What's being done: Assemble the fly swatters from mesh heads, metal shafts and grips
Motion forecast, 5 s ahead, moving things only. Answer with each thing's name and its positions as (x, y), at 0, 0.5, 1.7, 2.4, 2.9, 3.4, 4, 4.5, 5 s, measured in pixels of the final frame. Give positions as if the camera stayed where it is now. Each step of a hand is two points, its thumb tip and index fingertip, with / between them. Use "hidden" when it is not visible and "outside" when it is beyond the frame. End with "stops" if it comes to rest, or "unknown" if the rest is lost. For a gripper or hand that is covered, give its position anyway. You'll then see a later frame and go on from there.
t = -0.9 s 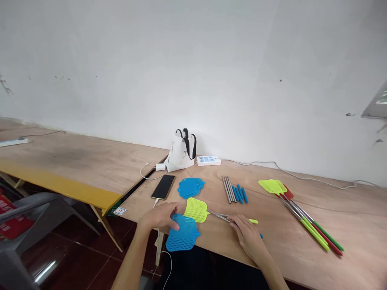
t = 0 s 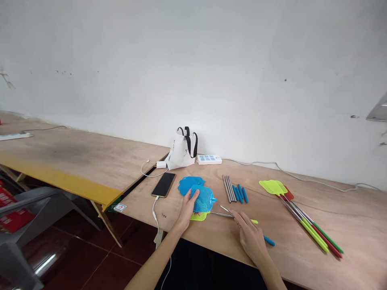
blue fly swatter: (212, 201) (214, 204) (220, 213) (211, 216) (206, 220) (206, 210) stops
yellow-green fly swatter: (204, 216) (204, 216) (204, 216) (204, 216) (204, 216) (209, 200) stops
left hand: (200, 190)/(199, 189) (203, 192)/(203, 192) (210, 200)/(210, 197) (201, 206)/(191, 211) (198, 213)/(202, 206) (195, 201)/(203, 198) stops
right hand: (246, 228)/(230, 211) (245, 227)/(228, 208) (245, 230)/(226, 215) (229, 223)/(225, 220) (230, 225)/(224, 222) (238, 224)/(240, 214) (243, 223)/(249, 206) (243, 223)/(248, 209) (244, 222)/(247, 209)

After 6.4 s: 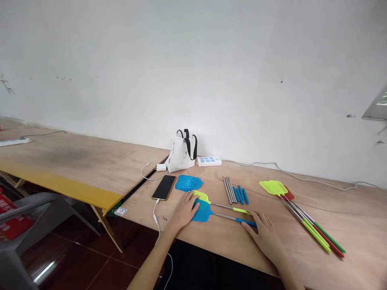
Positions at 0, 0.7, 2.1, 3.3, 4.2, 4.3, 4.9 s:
blue fly swatter: (209, 212) (213, 214) (211, 202) (147, 179) (188, 186) (165, 179) (162, 181)
yellow-green fly swatter: (208, 201) (216, 211) (214, 214) stops
left hand: (198, 203)/(200, 198) (202, 206)/(205, 199) (215, 202)/(221, 205) (159, 176)/(164, 186) (193, 188)/(200, 196) (171, 178)/(177, 187) (172, 180)/(181, 186)
right hand: (245, 223)/(246, 212) (243, 222)/(243, 223) (229, 224)/(224, 216) (270, 225)/(266, 223) (244, 222)/(238, 221) (259, 225)/(252, 222) (270, 226)/(265, 222)

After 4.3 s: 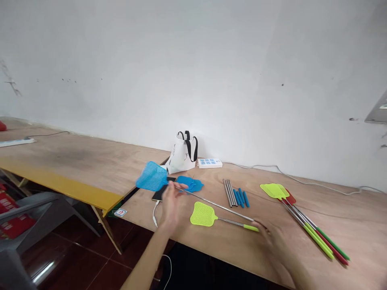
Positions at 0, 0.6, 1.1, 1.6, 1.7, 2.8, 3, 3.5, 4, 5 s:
blue fly swatter: (165, 180) (162, 182) (212, 209) (207, 226) (206, 220) stops
yellow-green fly swatter: (213, 217) (213, 217) (213, 217) (213, 217) (215, 216) (185, 188) (154, 176) (136, 178) (181, 190) (170, 182)
left hand: (171, 180)/(177, 188) (172, 182)/(181, 187) (226, 215)/(231, 215) (235, 245)/(231, 255) (234, 242)/(231, 252) (195, 191)/(201, 198) (162, 176)/(166, 183) (144, 175)/(151, 184) (195, 195)/(204, 204) (174, 182)/(180, 189)
right hand: (260, 228)/(253, 226) (271, 229)/(265, 226) (232, 225)/(229, 222) (236, 222)/(234, 222) (237, 221)/(237, 223) (236, 219)/(232, 219) (259, 217)/(257, 217) (268, 222)/(266, 220) (230, 219)/(226, 215) (260, 221)/(255, 220)

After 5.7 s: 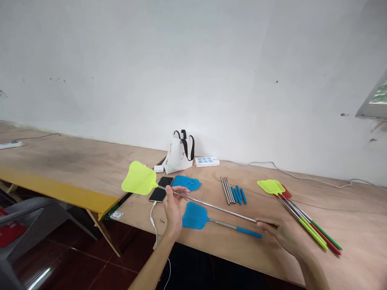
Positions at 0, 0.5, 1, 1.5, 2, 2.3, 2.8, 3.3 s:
yellow-green fly swatter: (154, 184) (193, 205) (197, 196) (204, 199) (209, 199) (211, 208) (208, 209) (208, 210)
left hand: (167, 185)/(181, 189) (211, 210)/(223, 209) (206, 201)/(215, 201) (215, 206)/(224, 210) (224, 215)/(228, 228) (233, 233)/(227, 249) (232, 238)/(226, 248) (226, 237)/(223, 244)
right hand: (259, 222)/(257, 225) (221, 218)/(215, 215) (220, 215)/(214, 213) (221, 216)/(216, 213) (229, 213)/(229, 214) (231, 216)/(230, 219) (230, 215)/(225, 214) (228, 230)/(233, 239)

